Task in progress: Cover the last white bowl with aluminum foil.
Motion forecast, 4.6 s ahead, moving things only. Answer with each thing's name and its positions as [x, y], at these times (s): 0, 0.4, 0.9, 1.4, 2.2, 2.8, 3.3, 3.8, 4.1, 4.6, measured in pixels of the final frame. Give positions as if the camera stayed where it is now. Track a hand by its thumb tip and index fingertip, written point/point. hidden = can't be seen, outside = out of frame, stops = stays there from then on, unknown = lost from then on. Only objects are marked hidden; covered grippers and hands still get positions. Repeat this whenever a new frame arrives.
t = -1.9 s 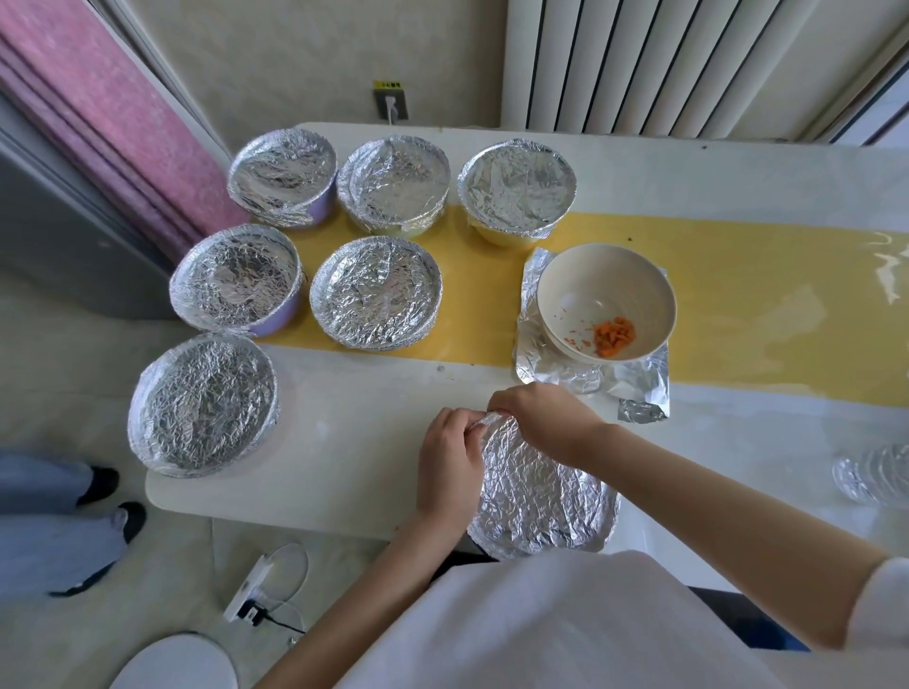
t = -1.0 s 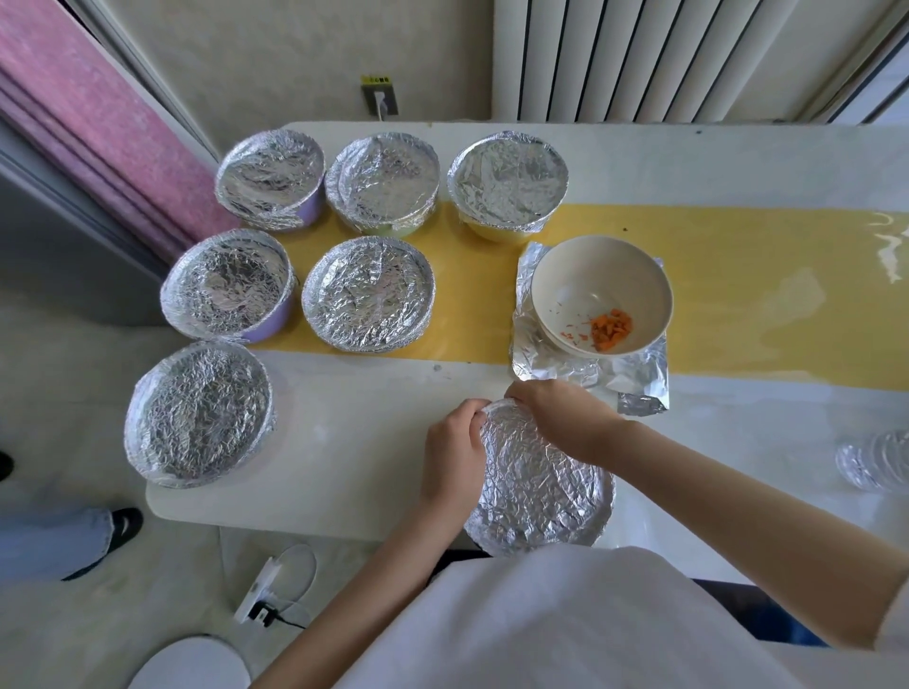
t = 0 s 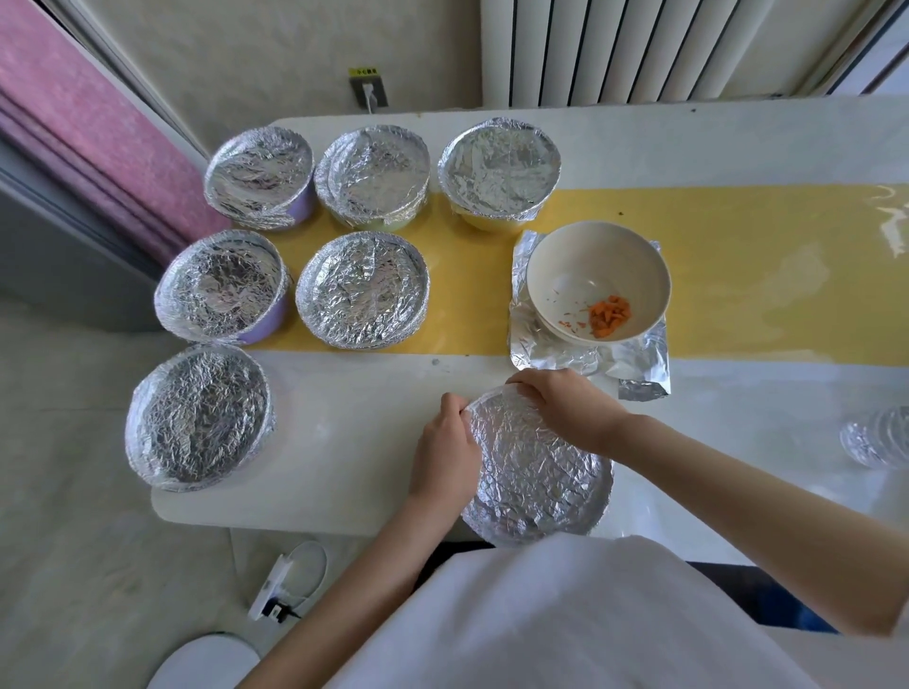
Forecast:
foil-covered bowl: [535, 466] [539, 466] [543, 472] [544, 473] [540, 469] [540, 467] [523, 453] [518, 462] [516, 466] [501, 462]
left hand: [460, 407]/[464, 411] [479, 398]/[486, 399] [486, 397]/[493, 396] [490, 404]/[489, 392] [482, 396]/[483, 381] [487, 391]/[494, 384] [471, 394]/[486, 372] [482, 396]/[485, 391] [477, 396]/[484, 396] [448, 408]/[457, 385]
right hand: [524, 381]/[510, 386] [525, 381]/[520, 393] [513, 381]/[514, 397] [509, 388]/[497, 389] [511, 380]/[501, 383] [528, 375]/[517, 384] [508, 363]/[501, 375] [531, 380]/[483, 373] [548, 403]/[497, 390] [526, 395]/[475, 367]

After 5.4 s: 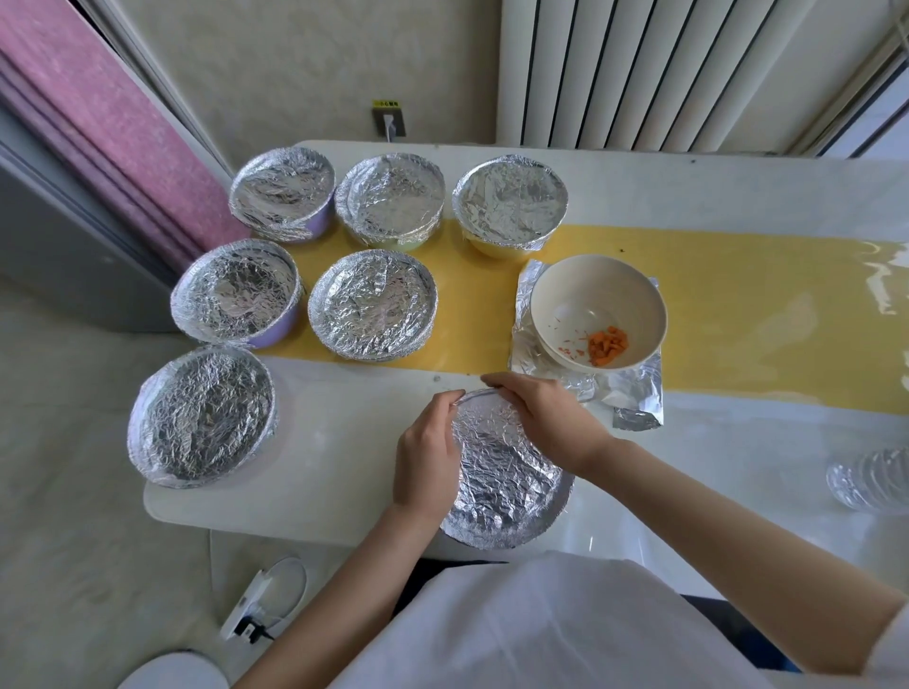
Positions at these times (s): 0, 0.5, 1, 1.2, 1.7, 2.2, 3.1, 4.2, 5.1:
foil-covered bowl: [500, 470] [501, 471] [501, 482] [503, 485] [508, 488] [515, 488] [503, 487] [504, 482] [513, 491]
left hand: [437, 426]/[456, 393] [431, 427]/[437, 386] [435, 421]/[448, 420] [437, 424]/[451, 421] [447, 421]/[461, 417] [461, 417]/[468, 418] [455, 413]/[469, 412] [444, 418]/[460, 412] [453, 422]/[466, 418]
right hand: [502, 388]/[482, 374] [509, 384]/[490, 377] [508, 398]/[490, 399] [514, 405]/[491, 404] [516, 405]/[491, 404] [516, 406]/[476, 403] [518, 411]/[489, 405] [516, 401]/[504, 401] [532, 415]/[488, 405]

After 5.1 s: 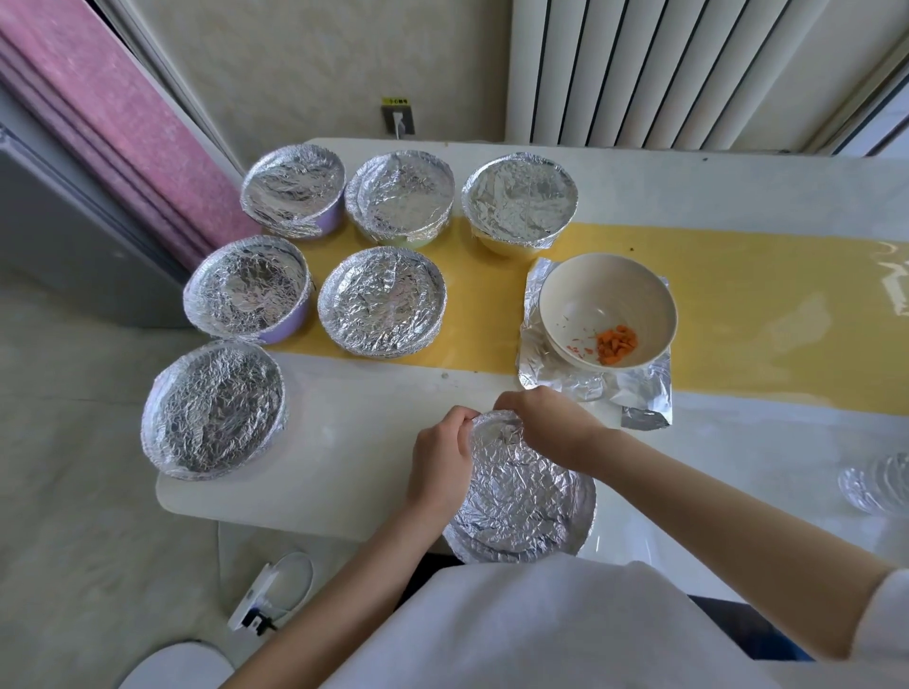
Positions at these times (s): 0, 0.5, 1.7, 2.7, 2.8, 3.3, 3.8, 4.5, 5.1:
foil-covered bowl: [520, 489] [519, 493] [515, 491] [495, 485] [494, 486] [496, 488] [500, 491] [506, 490] [520, 474]
left hand: [460, 419]/[473, 415] [462, 420]/[473, 415] [474, 413]/[487, 410] [436, 414]/[448, 400] [435, 417]/[446, 403] [460, 407]/[473, 403] [473, 410]/[482, 415] [481, 411]/[492, 407] [447, 434]/[459, 417]
right hand: [540, 413]/[495, 402] [528, 419]/[480, 403] [520, 408]/[510, 422] [548, 431]/[527, 426] [549, 436]/[529, 431] [534, 418]/[513, 406] [525, 415]/[505, 416] [506, 406]/[512, 435] [547, 396]/[536, 401]

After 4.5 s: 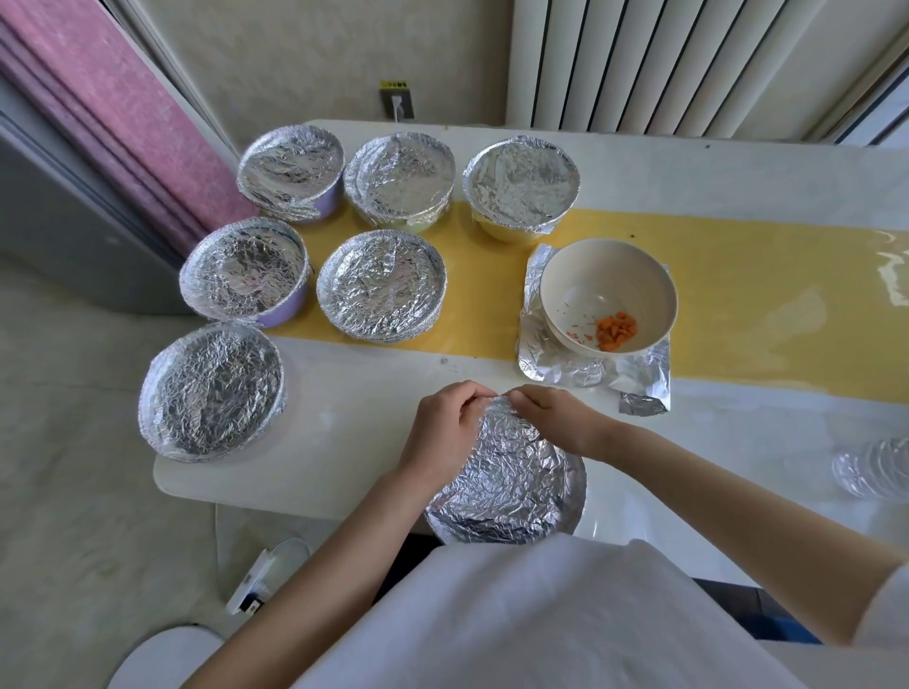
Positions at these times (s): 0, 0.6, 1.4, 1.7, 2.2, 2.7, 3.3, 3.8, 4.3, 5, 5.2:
foil-covered bowl: [506, 473] [519, 458] [389, 435] [364, 426] [354, 428] stops
white bowl with chopped carrots: [608, 298] [608, 298] [608, 298] [608, 298] [608, 298] [608, 298] [625, 306] [657, 303] [582, 343] [511, 371] [511, 371]
sheet of aluminum foil: [589, 364] [589, 364] [589, 364] [589, 364] [589, 364] [589, 364] [561, 341] [574, 312] [447, 281] [329, 320] [298, 330]
left hand: [481, 395]/[492, 392] [448, 418]/[459, 401] [339, 370]/[351, 370] [315, 368]/[327, 355] [322, 365]/[348, 347] [512, 344]/[514, 328] [548, 341]/[536, 345] [535, 310]/[509, 311] [424, 292]/[396, 295] [313, 328]/[284, 322] [277, 346]/[245, 334]
right hand: [507, 390]/[513, 419] [547, 381]/[536, 386] [454, 379]/[446, 374] [466, 427]/[462, 402] [519, 413]/[509, 402] [645, 325]/[629, 351] [661, 370]/[632, 366] [685, 377]/[662, 366] [615, 410]/[592, 404] [508, 378]/[520, 377] [451, 359]/[473, 348]

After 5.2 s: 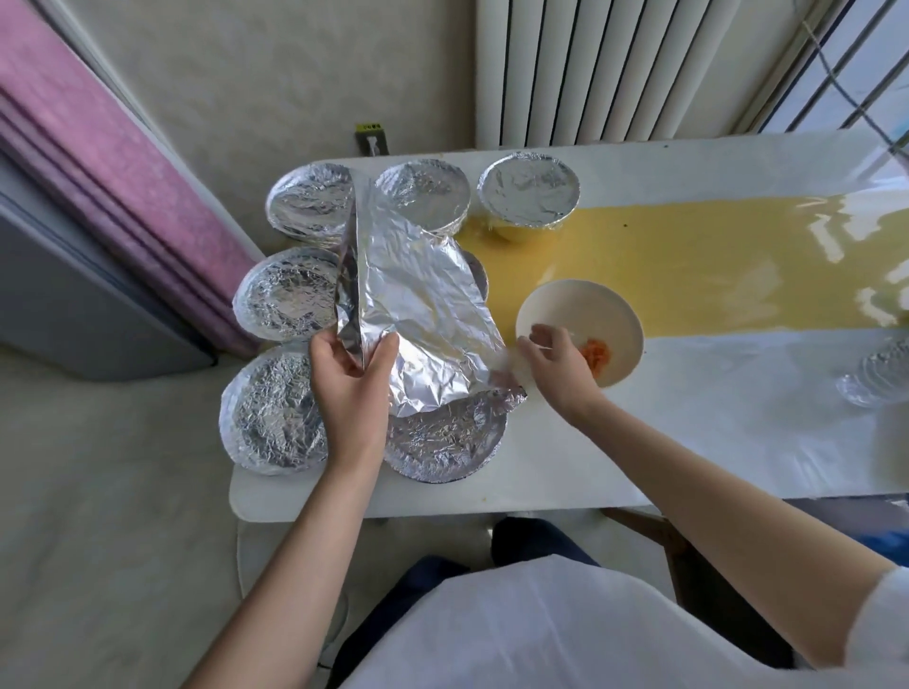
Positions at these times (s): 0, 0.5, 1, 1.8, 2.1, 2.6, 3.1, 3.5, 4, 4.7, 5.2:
sheet of aluminum foil: [422, 310] [409, 338] [459, 332] [580, 286] [594, 280] [603, 319] [599, 325] [603, 322] [598, 321] [595, 325] [593, 327]
left hand: [392, 333]/[363, 326] [353, 372]/[341, 345] [389, 339]/[405, 347] [472, 283]/[488, 292] [523, 291]/[503, 323] [517, 315]/[504, 310] [511, 337]/[500, 297] [563, 323]/[544, 281] [552, 325]/[528, 287] [532, 301]/[528, 279] [518, 302]/[520, 292]
right hand: [521, 335]/[531, 326] [499, 340]/[504, 365] [548, 345]/[559, 367] [639, 317]/[646, 331] [651, 309]/[658, 326] [666, 323]/[655, 337] [665, 333]/[667, 322] [589, 322]/[590, 286] [587, 317]/[589, 293] [599, 291]/[584, 276] [606, 290]/[588, 281]

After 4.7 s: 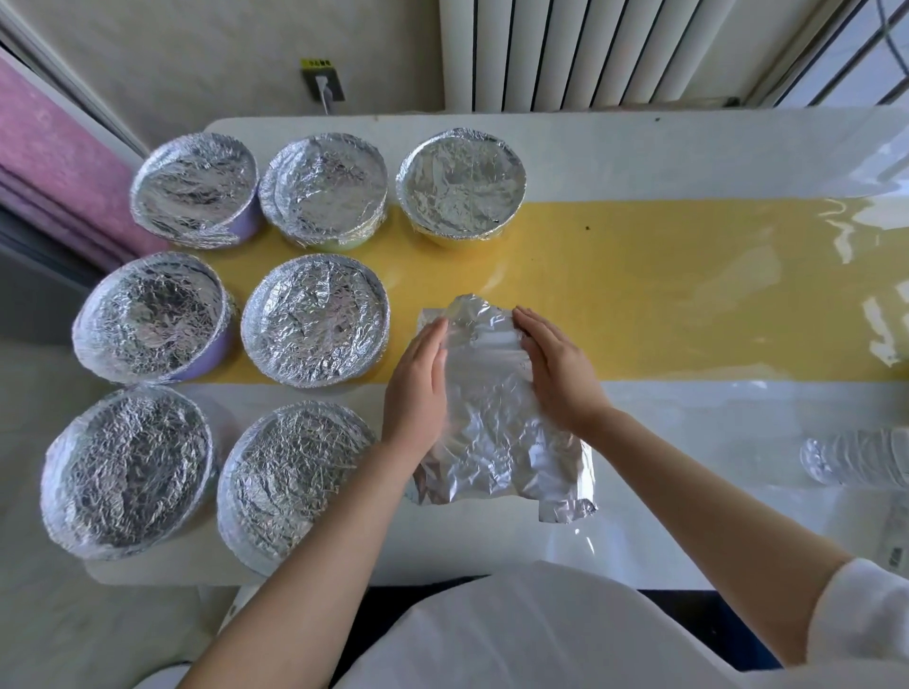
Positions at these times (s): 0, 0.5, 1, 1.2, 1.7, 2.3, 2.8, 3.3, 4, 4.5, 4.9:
left hand: [441, 347]/[441, 314] [426, 344]/[435, 327] [425, 346]/[440, 350] [428, 344]/[435, 334] [463, 326]/[475, 303] [456, 318]/[463, 313] [423, 405]/[419, 348] [446, 362]/[442, 327] [424, 347]/[437, 333] [450, 332]/[462, 311] [456, 330]/[469, 326]
right hand: [527, 335]/[515, 310] [538, 332]/[522, 314] [536, 331]/[519, 317] [536, 329]/[519, 318] [503, 325]/[486, 306] [505, 321]/[489, 320] [512, 352]/[520, 308] [532, 347]/[529, 325] [538, 338]/[523, 344] [516, 324]/[505, 309] [508, 331]/[496, 332]

